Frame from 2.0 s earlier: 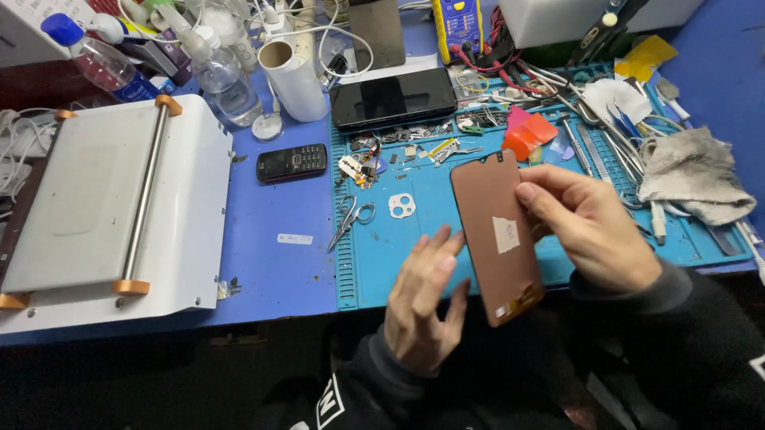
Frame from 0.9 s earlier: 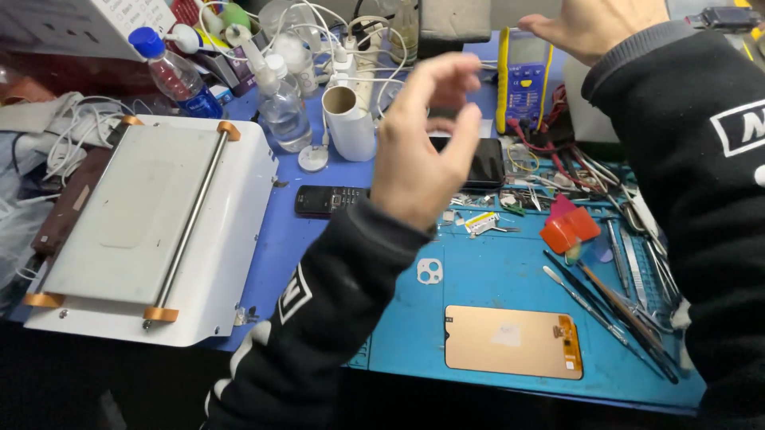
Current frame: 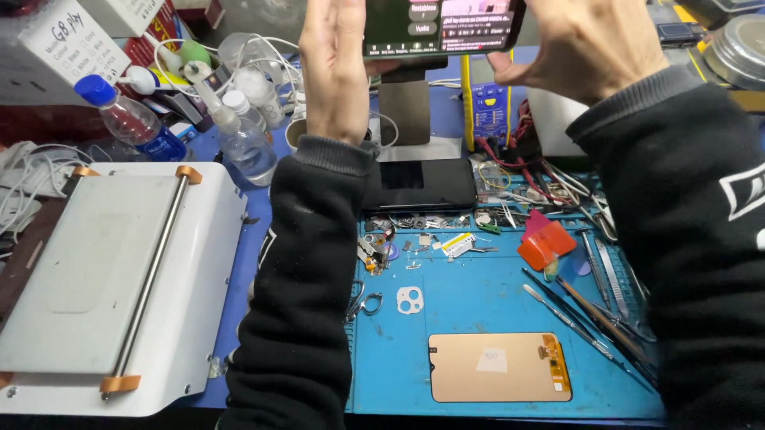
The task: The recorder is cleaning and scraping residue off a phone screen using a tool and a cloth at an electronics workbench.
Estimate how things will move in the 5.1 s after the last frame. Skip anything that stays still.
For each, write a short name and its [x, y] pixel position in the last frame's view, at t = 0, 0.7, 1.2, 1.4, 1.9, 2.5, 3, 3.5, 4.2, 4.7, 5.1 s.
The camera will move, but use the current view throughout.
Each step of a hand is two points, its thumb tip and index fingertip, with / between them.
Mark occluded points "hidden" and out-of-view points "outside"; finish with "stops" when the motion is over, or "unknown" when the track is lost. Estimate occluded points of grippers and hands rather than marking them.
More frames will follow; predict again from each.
smartphone with lit display: [440, 21] [454, 51] [461, 62] [458, 63] [455, 65] [451, 60] [458, 60] [457, 61] [459, 62] [462, 62] [472, 64]
left hand: [346, 2]/outside [356, 45]/[398, 11] [361, 53]/[400, 11] [360, 59]/[394, 17] [364, 53]/[400, 22] [348, 47]/[383, 12] [357, 52]/[388, 19] [356, 51]/[384, 13] [358, 53]/[392, 21] [363, 51]/[394, 19] [400, 53]/[417, 22]

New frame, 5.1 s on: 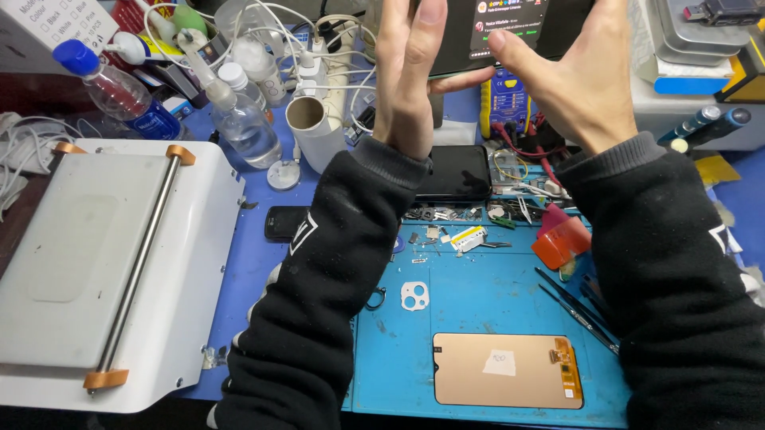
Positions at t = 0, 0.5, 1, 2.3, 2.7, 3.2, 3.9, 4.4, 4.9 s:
smartphone with lit display: [502, 29] [497, 29] [493, 30] [498, 32] [496, 33] [486, 30] [491, 30] [495, 30] [479, 27]
left hand: [422, 13]/outside [420, 18]/outside [412, 14]/outside [422, 18]/outside [421, 18]/outside [395, 15]/outside [446, 53]/outside [427, 63]/outside [387, 35]/[386, 25]
right hand: [504, 47]/outside [504, 46]/outside [517, 26]/outside [543, 0]/outside [526, 11]/outside [527, 25]/outside [547, 12]/[547, 15] [524, 30]/[545, 13] [590, 11]/[574, 35]

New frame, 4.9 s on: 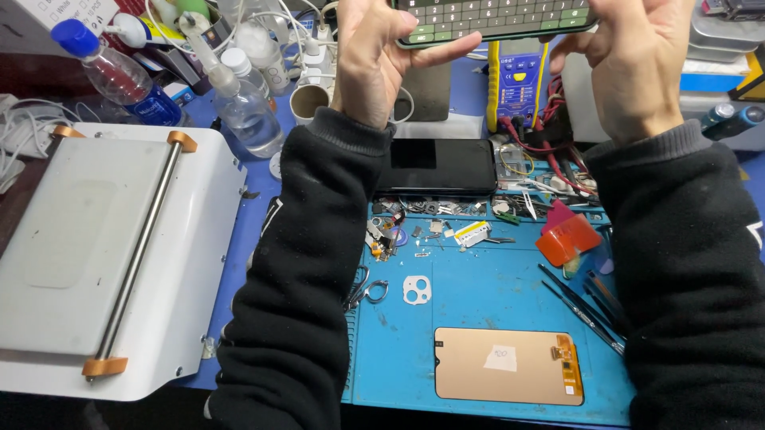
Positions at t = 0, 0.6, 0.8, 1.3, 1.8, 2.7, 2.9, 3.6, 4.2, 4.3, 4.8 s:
left hand: [397, 21]/[396, 11] [396, 22]/[401, 9] [397, 23]/[401, 7] [400, 22]/outside [432, 34]/outside [431, 37]/outside [430, 37]/outside [431, 39]/outside [471, 24]/outside [467, 21]/outside [452, 18]/outside
right hand: outside/[591, 25] [571, 7]/[564, 4] [555, 12]/[559, 7] [565, 2]/outside [567, 11]/[573, 23] [536, 28]/[564, 8] [532, 25]/outside [535, 19]/[561, 1] [537, 18]/outside [531, 6]/outside outside/[576, 19]

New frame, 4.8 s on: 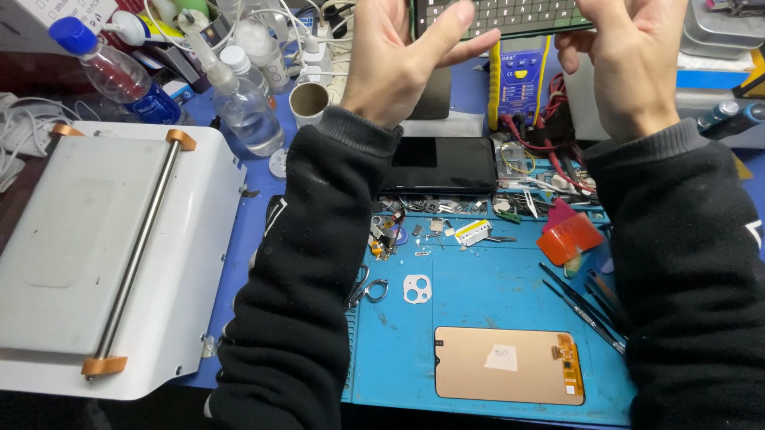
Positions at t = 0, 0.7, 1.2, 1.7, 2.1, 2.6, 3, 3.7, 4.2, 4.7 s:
smartphone with lit display: [502, 12] [505, 16] [506, 19] [487, 16] [482, 17] [477, 19] [484, 12] hidden hidden hidden
left hand: [455, 11]/outside [435, 25]/outside [437, 24]/outside outside [393, 2]/outside outside outside unknown
right hand: outside/[582, 12] outside/[566, 18] outside/[582, 15] [549, 10]/[554, 9] [505, 45]/outside [501, 57]/outside [541, 47]/[563, 28] outside [606, 74]/[645, 43] outside

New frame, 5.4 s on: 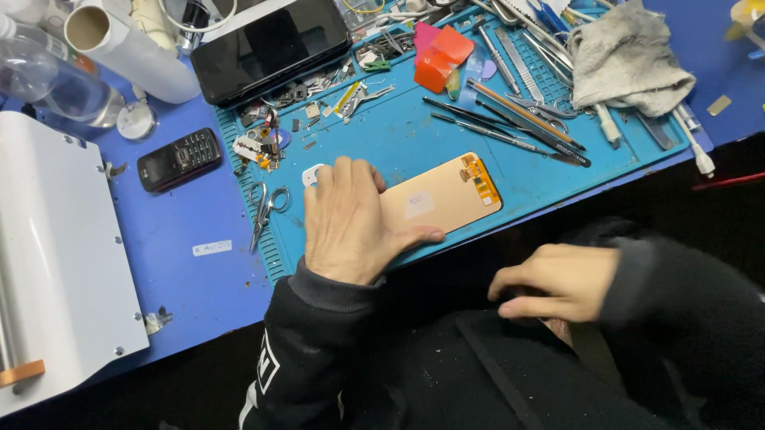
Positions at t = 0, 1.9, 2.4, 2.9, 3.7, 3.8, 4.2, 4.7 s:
phone screen panel with copper-colored back: [430, 203] [332, 95] [308, 85] [303, 87] [308, 93] [322, 96] [310, 93] [314, 91]
stained gray-white cloth: [628, 63] hidden [404, 144] [404, 164] [395, 172] [401, 159] [384, 175] [383, 166]
left hand: [443, 234]/[375, 190] [311, 70]/[305, 38] [290, 63]/[277, 38] [289, 68]/[272, 48] [310, 75]/[297, 53] [317, 77]/[303, 51] stops

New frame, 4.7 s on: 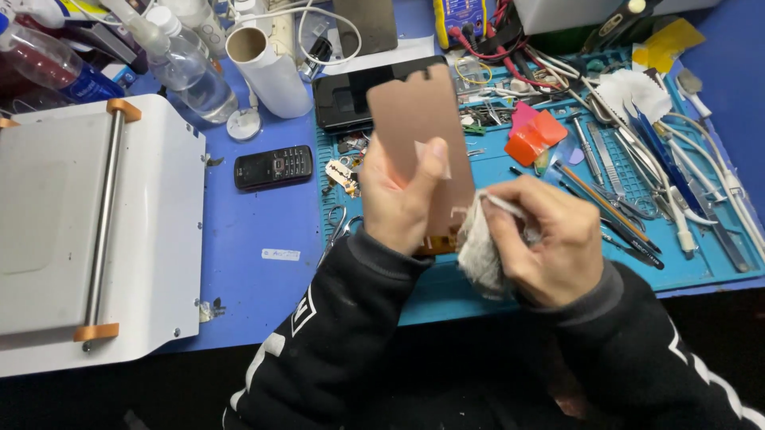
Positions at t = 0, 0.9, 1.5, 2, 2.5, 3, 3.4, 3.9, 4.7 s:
phone screen panel with copper-colored back: [424, 161] [463, 190] [404, 153] [386, 151] [420, 163] [446, 211] [475, 237] [473, 285] [482, 286]
stained gray-white cloth: [484, 245] [512, 170] [450, 270] [528, 256] [650, 208] [650, 208] [650, 208] [650, 208] [670, 214]
left hand: [444, 153]/[431, 131] [478, 174]/[468, 136] [411, 137]/[405, 128] [375, 130]/[370, 113] [405, 156]/[392, 132] [453, 216]/[422, 170] [415, 261]/[362, 199] [452, 336]/[423, 250] [438, 308]/[424, 256]
right hand: [496, 199]/[494, 189] [521, 126]/[517, 128] [477, 218]/[472, 213] [581, 248]/[575, 232] [680, 189]/[703, 176] [526, 250]/[516, 245] [561, 244]/[563, 239] [548, 310]/[525, 292] [708, 233]/[719, 214]

